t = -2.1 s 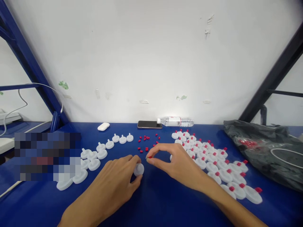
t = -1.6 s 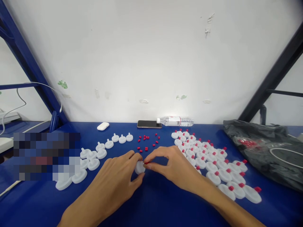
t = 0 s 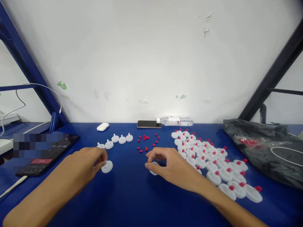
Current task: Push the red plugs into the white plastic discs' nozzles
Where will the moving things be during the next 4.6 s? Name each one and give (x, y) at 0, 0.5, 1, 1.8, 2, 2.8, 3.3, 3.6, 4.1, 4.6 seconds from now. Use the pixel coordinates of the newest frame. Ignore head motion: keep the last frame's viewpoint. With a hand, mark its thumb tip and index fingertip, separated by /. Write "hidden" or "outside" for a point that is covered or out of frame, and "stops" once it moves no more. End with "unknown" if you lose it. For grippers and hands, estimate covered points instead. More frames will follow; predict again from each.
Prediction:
white plastic disc with nozzle: (154, 169) (161, 165) hidden hidden hidden hidden hidden hidden hidden hidden
white plastic disc with nozzle: (107, 166) (135, 172) (136, 171) (135, 166) (135, 165) (134, 166) (136, 163) (137, 162) (141, 160) (139, 152)
small red plug: hidden hidden hidden hidden hidden hidden (146, 162) (145, 164) (144, 164) (140, 160)
left hand: (103, 158)/(104, 166) (134, 166)/(136, 170) (136, 166)/(137, 172) (135, 170)/(139, 165) (136, 168)/(138, 162) (135, 168)/(138, 162) (135, 165)/(140, 161) (137, 165)/(143, 161) (148, 171)/(149, 161) (138, 159)/(146, 142)
right hand: (147, 164)/(149, 168) (166, 152)/(159, 154) (167, 158)/(152, 149) (161, 156)/(148, 156) (158, 151)/(155, 147) (163, 152)/(154, 152) (148, 164)/(140, 157) (146, 164)/(143, 158) (144, 167)/(148, 155) (151, 149)/(149, 149)

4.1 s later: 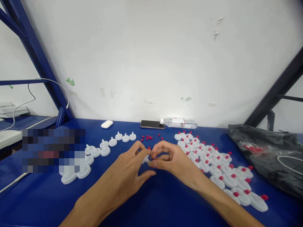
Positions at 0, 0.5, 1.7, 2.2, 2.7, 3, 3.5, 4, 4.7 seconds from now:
white plastic disc with nozzle: (146, 159) (144, 151) (159, 161) hidden hidden hidden hidden hidden hidden
white plastic disc with nozzle: (84, 172) (84, 172) (84, 172) (91, 166) (114, 173) (128, 177) (136, 159) (142, 163) (144, 158)
small red plug: (149, 163) (145, 159) (159, 156) hidden hidden hidden hidden hidden hidden
left hand: (151, 170)/(153, 160) (143, 158)/(151, 141) unknown
right hand: (149, 166)/(153, 155) (156, 149)/(154, 149) (160, 157)/(158, 158) (164, 148)/(160, 140) (165, 151)/(156, 148) (164, 150)/(159, 152) (152, 156)/(147, 153) (151, 155)/(147, 156) (154, 148)/(152, 147)

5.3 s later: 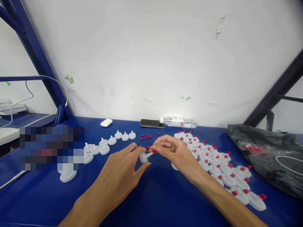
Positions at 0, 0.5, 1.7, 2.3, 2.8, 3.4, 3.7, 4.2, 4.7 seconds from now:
white plastic disc with nozzle: (144, 158) (144, 157) (150, 163) (149, 160) (150, 162) (151, 159) (152, 160) (155, 158) (158, 156)
white plastic disc with nozzle: (105, 149) (105, 149) (105, 149) (105, 149) (105, 149) (105, 149) (105, 149) (109, 150) (112, 151)
left hand: (146, 161)/(147, 153) (146, 161)/(147, 155) (156, 166)/(154, 162) (153, 161)/(152, 155) (159, 165)/(156, 159) (164, 160)/(169, 150) (163, 159)/(171, 149) (114, 138)/(116, 139) (111, 146)/(114, 146)
right hand: (153, 146)/(153, 146) (152, 147)/(152, 148) (151, 155)/(151, 149) (150, 158)/(146, 145) (151, 160)/(149, 148) (148, 174)/(147, 146) (146, 176)/(149, 157) (148, 163)/(150, 166) (160, 151)/(158, 154)

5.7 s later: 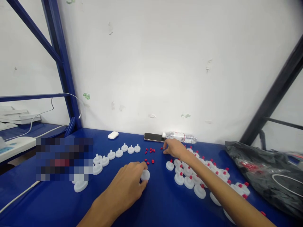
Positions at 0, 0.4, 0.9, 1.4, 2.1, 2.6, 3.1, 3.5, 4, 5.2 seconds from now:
white plastic disc with nozzle: (145, 175) (145, 170) (148, 176) (155, 173) (152, 181) (161, 184) hidden hidden hidden hidden
white plastic disc with nozzle: (81, 185) (81, 185) (81, 185) (81, 185) (81, 185) (83, 186) (125, 185) (133, 186) (143, 178) (159, 177)
small red plug: (164, 149) (163, 150) (152, 170) (153, 172) (153, 174) (159, 179) hidden hidden hidden hidden
small red plug: hidden hidden hidden hidden hidden hidden hidden (153, 162) (155, 171) hidden
left hand: (144, 178)/(146, 177) (146, 172)/(148, 169) (149, 181)/(152, 178) (154, 174)/(157, 167) (155, 186)/(154, 179) (89, 168)/(87, 171) (124, 188)/(132, 178) (131, 189)/(136, 185) (145, 181)/(146, 177) (162, 181)/(162, 178)
right hand: (163, 151)/(164, 148) (161, 148)/(162, 148) (154, 174)/(151, 175) (156, 178)/(153, 157) (155, 176)/(151, 171) (153, 182)/(157, 185) (161, 170)/(152, 162) (162, 169)/(152, 167) (157, 168)/(151, 166) (160, 178)/(149, 164)

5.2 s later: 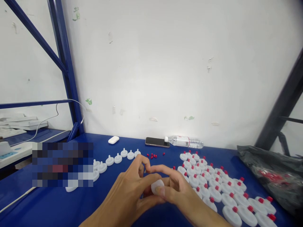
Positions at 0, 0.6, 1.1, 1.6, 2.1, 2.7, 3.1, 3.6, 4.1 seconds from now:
white plastic disc with nozzle: (158, 187) (151, 185) (155, 186) (166, 178) (166, 178) (166, 178) hidden hidden hidden
white plastic disc with nozzle: (94, 176) (94, 176) (94, 176) (96, 176) (128, 190) (138, 184) (142, 187) (144, 177) hidden
small red plug: hidden (152, 177) (156, 179) (168, 172) (168, 172) hidden hidden hidden hidden
small red plug: hidden hidden (163, 155) (163, 155) (161, 155) (145, 173) (141, 183) hidden hidden
left hand: (161, 192)/(161, 188) (153, 189)/(154, 183) (144, 187)/(145, 170) (92, 168)/(93, 172) (122, 193)/(128, 184) (140, 190)/(148, 176) (143, 191)/(154, 156) (144, 181)/(157, 157) (153, 184)/(165, 169)
right hand: (155, 189)/(146, 171) (156, 182)/(152, 178) (158, 183)/(152, 184) (169, 158)/(165, 161) (159, 154)/(159, 151) (149, 174)/(148, 174) (145, 183)/(143, 188) (143, 185)/(147, 172) (143, 195)/(140, 184)

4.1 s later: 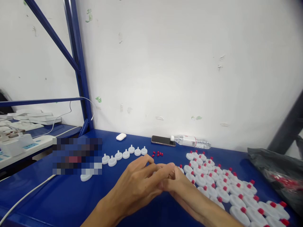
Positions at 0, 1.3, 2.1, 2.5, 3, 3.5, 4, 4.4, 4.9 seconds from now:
white plastic disc with nozzle: (112, 161) (135, 165) (145, 169) (148, 171) (152, 168) (159, 174) (154, 178) (157, 181) hidden
left hand: (162, 179)/(175, 165) (131, 164)/(139, 160) (144, 172)/(149, 163) (149, 175)/(153, 167) (152, 175)/(155, 166) (161, 182)/(163, 172) (154, 187)/(161, 173) (142, 173)/(147, 162) (125, 160)/(133, 152)
right hand: (154, 187)/(151, 177) (163, 164)/(159, 159) (159, 169)/(159, 172) (158, 167)/(156, 169) (158, 165)/(156, 166) (160, 172)/(156, 156) (156, 175)/(153, 168) (160, 175)/(155, 177) (160, 176)/(153, 171)

